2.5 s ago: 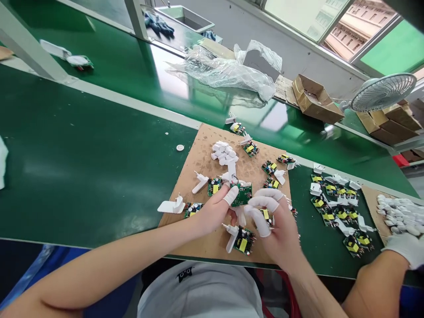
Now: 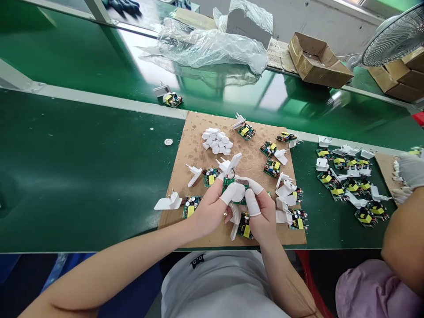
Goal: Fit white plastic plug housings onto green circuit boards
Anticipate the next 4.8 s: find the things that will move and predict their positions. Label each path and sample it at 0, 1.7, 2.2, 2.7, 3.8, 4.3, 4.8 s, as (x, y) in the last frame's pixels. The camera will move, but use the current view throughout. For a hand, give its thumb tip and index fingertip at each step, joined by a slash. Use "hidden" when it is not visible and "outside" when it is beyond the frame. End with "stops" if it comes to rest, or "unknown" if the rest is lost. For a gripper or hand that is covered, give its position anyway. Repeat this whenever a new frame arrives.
green circuit board with white plug: (236, 189) (243, 196) (237, 194) (243, 199) (244, 197) (244, 198) (241, 201)
white oval pad: (237, 192) (244, 200) (241, 200) (245, 204) (246, 200) (244, 200) (243, 204)
left hand: (244, 183)/(241, 180) (251, 200)/(254, 181) (242, 191)/(246, 188) (244, 203)/(251, 179) (243, 198)/(251, 180) (250, 206)/(253, 186) (246, 197)/(249, 186)
right hand: (247, 190)/(238, 178) (250, 192)/(240, 189) (252, 193)/(236, 188) (247, 197)/(239, 193) (244, 206)/(237, 188) (253, 195)/(240, 189) (240, 217)/(234, 189)

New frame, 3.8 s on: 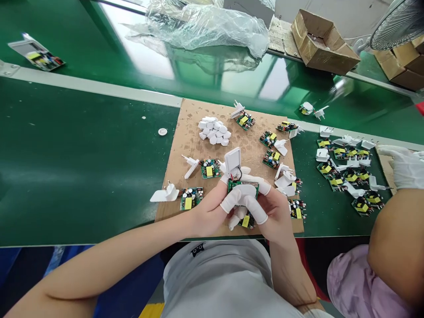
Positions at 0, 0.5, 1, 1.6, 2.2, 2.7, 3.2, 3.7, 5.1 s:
green circuit board with white plug: (242, 188) (243, 189) (240, 192) (242, 193) (243, 191) (247, 193) (248, 194) (241, 174) (231, 171)
left hand: (242, 189)/(250, 171) (249, 197)/(252, 177) (245, 188)/(248, 178) (236, 189)/(251, 175) (245, 188)/(250, 179) (253, 203)/(257, 176) (255, 213)/(255, 188) (241, 176)/(248, 174) (225, 166)/(236, 162)
right hand: (243, 198)/(236, 179) (252, 186)/(238, 180) (238, 208)/(233, 180) (238, 202)/(235, 186) (245, 198)/(237, 180) (255, 195)/(242, 185) (248, 190)/(245, 190) (252, 193)/(233, 167) (256, 165)/(253, 160)

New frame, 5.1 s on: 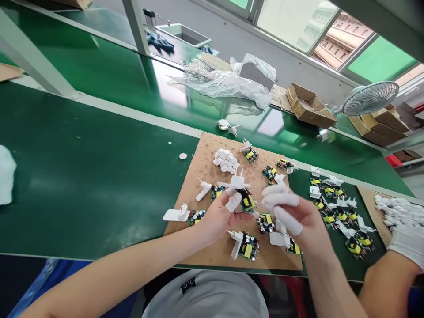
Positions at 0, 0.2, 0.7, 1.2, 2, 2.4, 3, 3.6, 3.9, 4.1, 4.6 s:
green circuit board with white plug: (245, 199) (264, 209) (267, 214) (272, 214) (268, 210) (278, 218) (274, 222) stops
white oval pad: hidden hidden hidden hidden hidden (253, 221) (250, 231) (252, 230) (254, 233) (256, 229) (254, 229)
left hand: (243, 194)/(248, 192) (251, 206)/(250, 203) (257, 229)/(252, 204) (258, 219)/(251, 202) (248, 213)/(251, 201) (253, 217)/(243, 220) (257, 221)/(243, 233) (252, 220)/(255, 227) (251, 221)/(251, 224) (256, 224)/(242, 234) (254, 216)/(252, 224)
right hand: (269, 197)/(266, 192) (264, 224)/(266, 215) (253, 220)/(260, 219) (255, 214)/(260, 210) (252, 232)/(260, 213) (250, 235)/(267, 212) (248, 240)/(258, 225) (252, 243)/(256, 239) (253, 247)/(262, 228) (255, 237)/(275, 214) (246, 241)/(262, 216)

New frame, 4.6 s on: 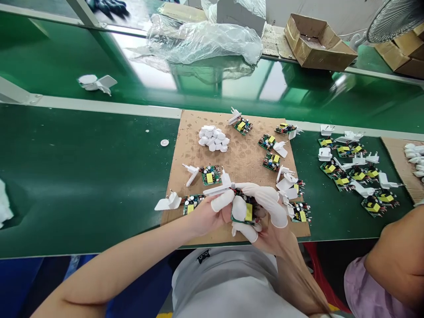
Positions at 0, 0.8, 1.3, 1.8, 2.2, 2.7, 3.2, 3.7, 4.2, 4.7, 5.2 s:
green circuit board with white plug: (243, 208) (244, 212) (263, 106) (235, 100) stops
green circuit board with white plug: (243, 125) (243, 125) (243, 125) (247, 121) (223, 172) (231, 180) (230, 181) (235, 186) (236, 188) (237, 188) (239, 191)
white oval pad: hidden hidden hidden hidden hidden hidden (224, 131) (239, 134) hidden hidden hidden
left hand: (236, 196)/(240, 202) (233, 194)/(253, 196) (238, 187)/(251, 176) (241, 182)/(243, 172) (230, 167)/(231, 167) (238, 170)/(237, 179) (238, 171)/(236, 180) (243, 177)/(239, 184) (240, 177)/(241, 184) (237, 179)/(240, 191) (239, 188)/(247, 194)
right hand: (235, 221)/(243, 195) (245, 218)/(237, 190) (260, 109)/(259, 105) (246, 121)/(246, 121) (235, 143)/(234, 143) (228, 137)/(216, 136) (222, 146)/(224, 143) (238, 141)/(235, 137) (241, 148)/(241, 141) (244, 195)/(249, 188) (236, 196)/(239, 184)

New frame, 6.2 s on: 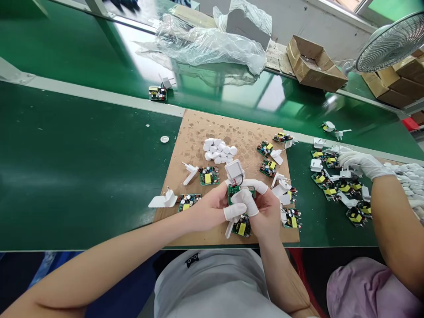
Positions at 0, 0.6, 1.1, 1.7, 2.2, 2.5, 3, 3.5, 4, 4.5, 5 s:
left hand: (251, 208)/(244, 194) (246, 194)/(243, 189) (242, 188)/(242, 195) (243, 191)/(247, 194) (248, 207)/(258, 193) (244, 197)/(255, 190) (240, 191)/(244, 193) (243, 196)/(248, 194) (243, 196)/(253, 188) (243, 197)/(254, 189) (245, 202)/(249, 190)
right hand: (242, 191)/(239, 187) (245, 189)/(234, 182) (242, 194)/(237, 183) (246, 198)/(240, 185) (250, 193)/(245, 185) (247, 193)/(243, 187) (250, 198)/(236, 186) (246, 192)/(236, 184) (241, 193)/(238, 186) (247, 207)/(240, 187) (248, 203)/(238, 187)

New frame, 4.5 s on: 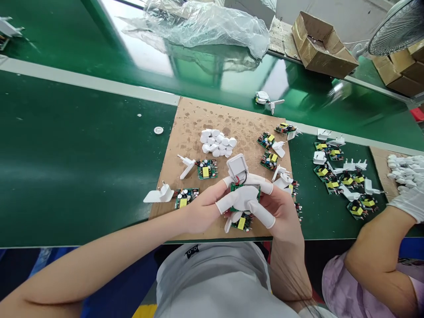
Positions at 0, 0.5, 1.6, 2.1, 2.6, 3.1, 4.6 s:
green circuit board with white plug: (244, 193) (239, 195) (244, 193) (242, 192) (242, 189) (230, 192) (235, 190)
left hand: (242, 193)/(254, 184) (245, 198)/(249, 185) (242, 201)/(251, 169) (245, 194)/(255, 171) (244, 189)/(246, 169) (242, 193)/(252, 182) (240, 198)/(238, 178)
right hand: (247, 203)/(239, 182) (248, 199)/(237, 182) (250, 200)/(241, 180) (249, 188)/(239, 184) (246, 185)/(240, 180) (247, 214)/(234, 186) (246, 212)/(249, 195)

